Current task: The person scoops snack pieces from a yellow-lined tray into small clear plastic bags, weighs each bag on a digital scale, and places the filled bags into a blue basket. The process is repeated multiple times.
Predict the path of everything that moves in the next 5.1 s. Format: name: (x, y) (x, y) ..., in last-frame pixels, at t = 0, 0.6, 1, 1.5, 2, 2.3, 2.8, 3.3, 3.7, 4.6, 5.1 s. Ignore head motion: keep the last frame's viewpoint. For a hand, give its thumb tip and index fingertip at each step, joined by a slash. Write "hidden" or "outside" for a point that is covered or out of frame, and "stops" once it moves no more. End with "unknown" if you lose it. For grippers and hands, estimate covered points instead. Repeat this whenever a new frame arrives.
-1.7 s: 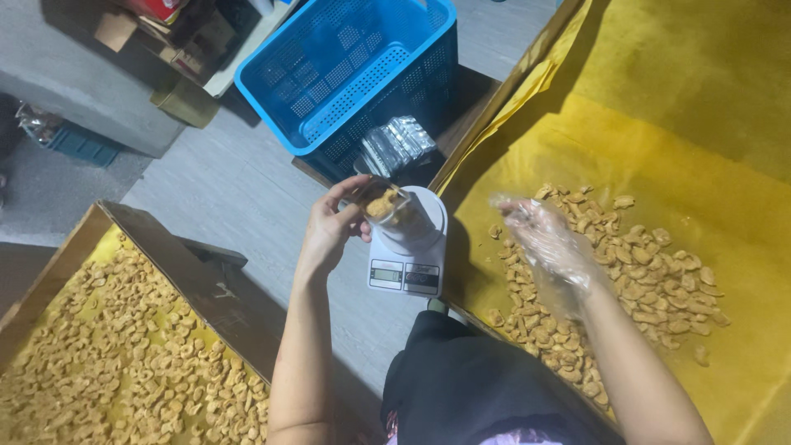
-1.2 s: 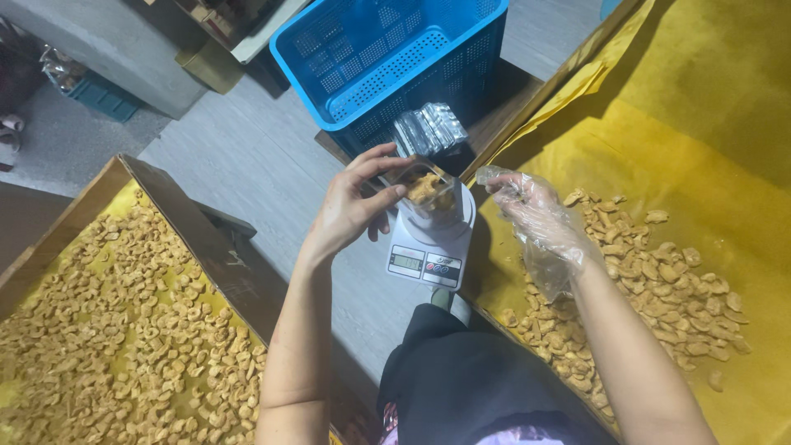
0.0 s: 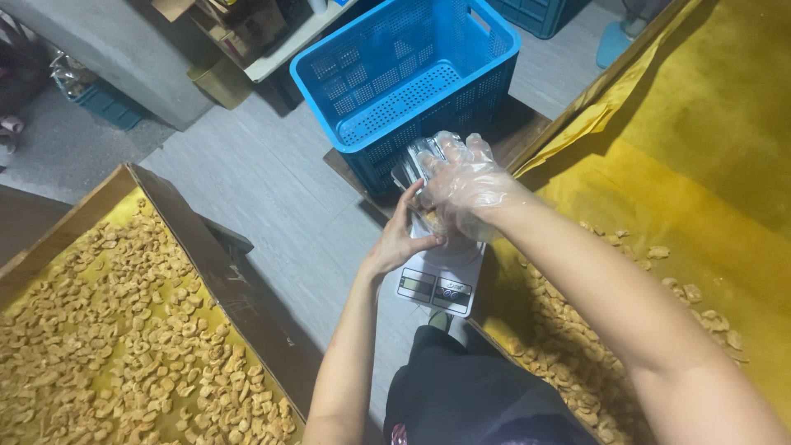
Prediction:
clear plastic pouch with foil back: (442, 225) (451, 220) (448, 218) (448, 217) (446, 222) (445, 217) (446, 215) (484, 223) (551, 339) (544, 338) (528, 336)
left hand: (443, 244)/(416, 178) (445, 247)/(417, 176) (426, 238)/(393, 159) (442, 239)/(410, 166) (447, 241)/(415, 169) (435, 243)/(396, 166) (424, 238)/(429, 180) (486, 183)/(479, 177) (588, 273)/(566, 266) (608, 290)/(601, 275) (573, 278)/(566, 264)
right hand: (451, 237)/(423, 209) (523, 217)/(513, 199) (597, 262)/(590, 226) (465, 193)/(426, 190) (452, 236)/(438, 216) (534, 195)/(516, 162) (618, 274)/(616, 236) (569, 214)/(552, 193) (599, 277)/(591, 260) (656, 303)/(637, 283) (595, 281)/(584, 270)

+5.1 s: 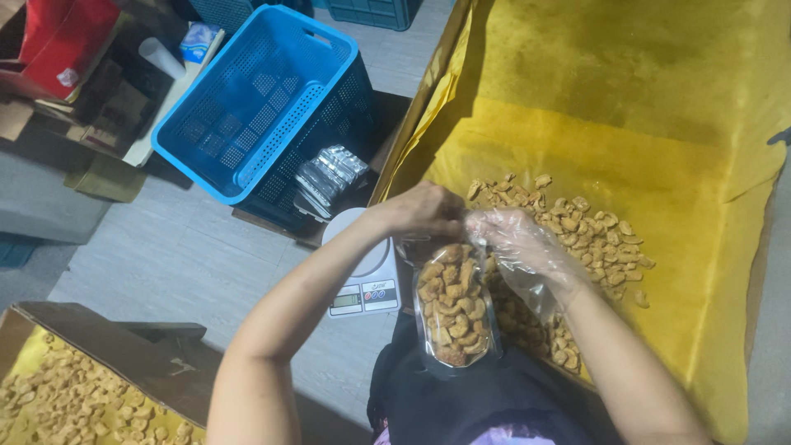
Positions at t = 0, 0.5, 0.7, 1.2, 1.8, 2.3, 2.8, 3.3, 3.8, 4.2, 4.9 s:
clear plastic pouch with foil back: (454, 297) (457, 296) (452, 303) (263, 153) (253, 134) (277, 191) (253, 172) stops
clear plastic pouch with foil back: hidden hidden hidden hidden hidden hidden hidden hidden (313, 202) (321, 146) (526, 188)
left hand: (459, 232)/(453, 222) (414, 243)/(407, 243) (407, 252)/(404, 237) (255, 152)/(272, 121) (256, 128)/(260, 117) (282, 196)/(287, 183) (283, 172)/(282, 177) (328, 219)/(333, 218) (311, 202)/(314, 208) (336, 166)/(337, 168) (533, 178)/(541, 179)
right hand: (474, 227)/(468, 221) (474, 238)/(466, 234) (464, 245)/(457, 238) (306, 124)/(291, 118) (269, 111)/(261, 110) (268, 171)/(266, 175) (318, 116)/(319, 113) (335, 169)/(333, 168) (333, 176)/(332, 175) (372, 155)/(374, 153) (564, 184)/(581, 145)

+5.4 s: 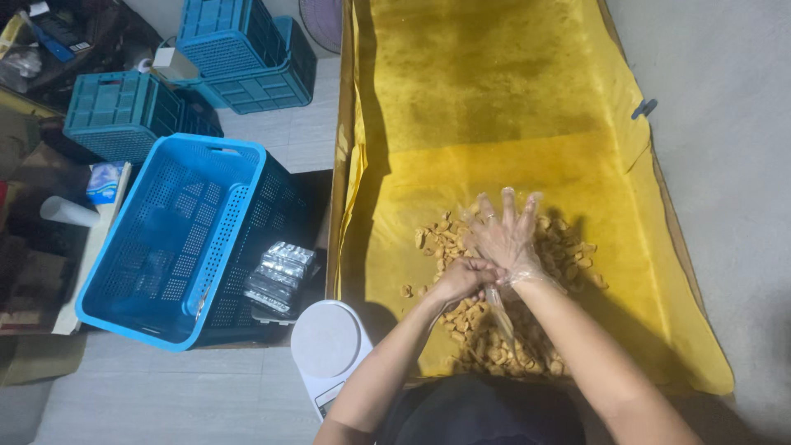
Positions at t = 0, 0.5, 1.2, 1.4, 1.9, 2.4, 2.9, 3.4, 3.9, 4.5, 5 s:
clear plastic pouch with foil back: (497, 309) (421, 224) (448, 234) (446, 236) (426, 243) (425, 257) (434, 265) (442, 259) (429, 251) (440, 255) (445, 257)
left hand: (498, 275)/(502, 279) (412, 242)/(411, 213) (459, 260)/(449, 262) (457, 261)/(444, 264) (434, 256)/(437, 253) (437, 277)/(437, 279) (448, 280)/(439, 284) (443, 278)/(444, 277) (436, 278)/(430, 246) (394, 248)/(382, 232) (385, 258)/(385, 254)
right hand: (484, 238)/(464, 212) (476, 230)/(471, 216) (458, 248)/(451, 246) (459, 252)/(449, 249) (441, 256)/(436, 247) (448, 270)/(443, 266) (450, 270)/(446, 273) (449, 270)/(446, 274) (450, 248)/(451, 251) (450, 258)/(450, 243) (482, 256)/(473, 251)

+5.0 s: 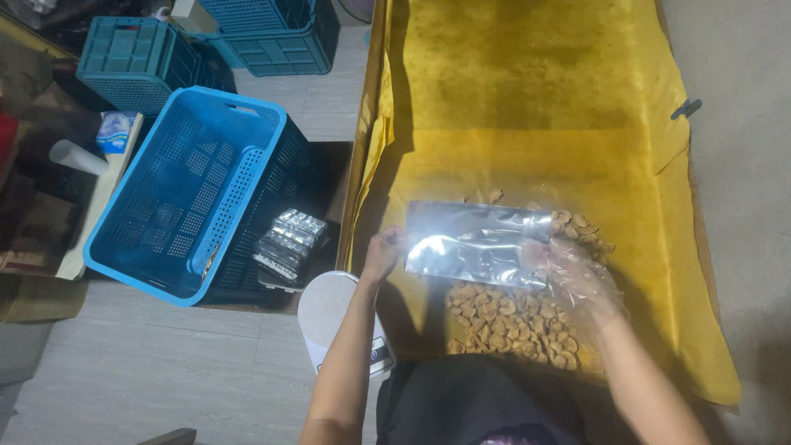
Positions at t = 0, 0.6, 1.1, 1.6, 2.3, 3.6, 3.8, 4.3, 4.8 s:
left hand: (411, 240)/(411, 236) (416, 230)/(415, 234) (416, 234)/(413, 224) (414, 229)/(411, 229) (410, 232)/(405, 216) (424, 228)/(418, 218) (423, 229)/(412, 218) (423, 228)/(414, 219) (418, 226)/(420, 233)
right hand: (525, 245)/(513, 239) (499, 256)/(497, 251) (509, 243)/(499, 242) (497, 252)/(488, 251) (503, 250)/(490, 252) (505, 256)/(499, 254) (504, 256)/(500, 255) (504, 257)/(500, 256) (523, 251)/(516, 247)

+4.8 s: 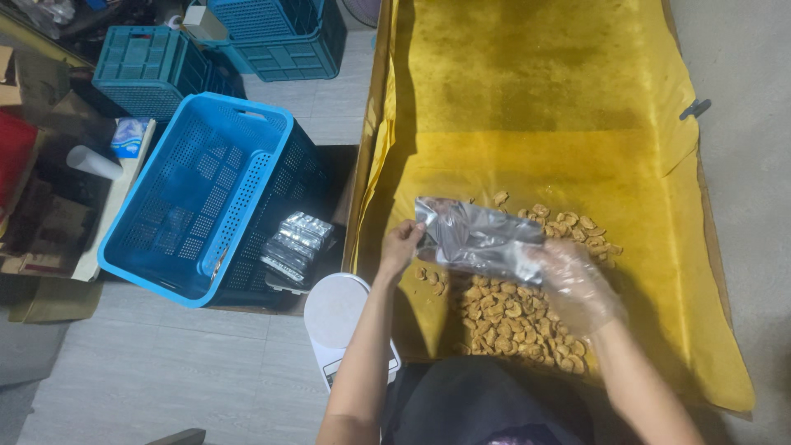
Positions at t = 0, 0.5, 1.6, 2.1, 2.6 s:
clear plastic pouch with foil back: (478, 240) (496, 240) (447, 247) (438, 255) (528, 246)
handful of snack pieces: hidden hidden hidden (505, 288) (574, 226)
left hand: (423, 226)/(425, 233) (434, 228)/(436, 223) (426, 264)/(443, 229) (427, 272)/(436, 234) (518, 267)/(512, 226)
right hand: (528, 251)/(521, 247) (515, 246)/(509, 249) (495, 321)/(494, 284) (502, 320)/(494, 301) (599, 215)/(594, 195)

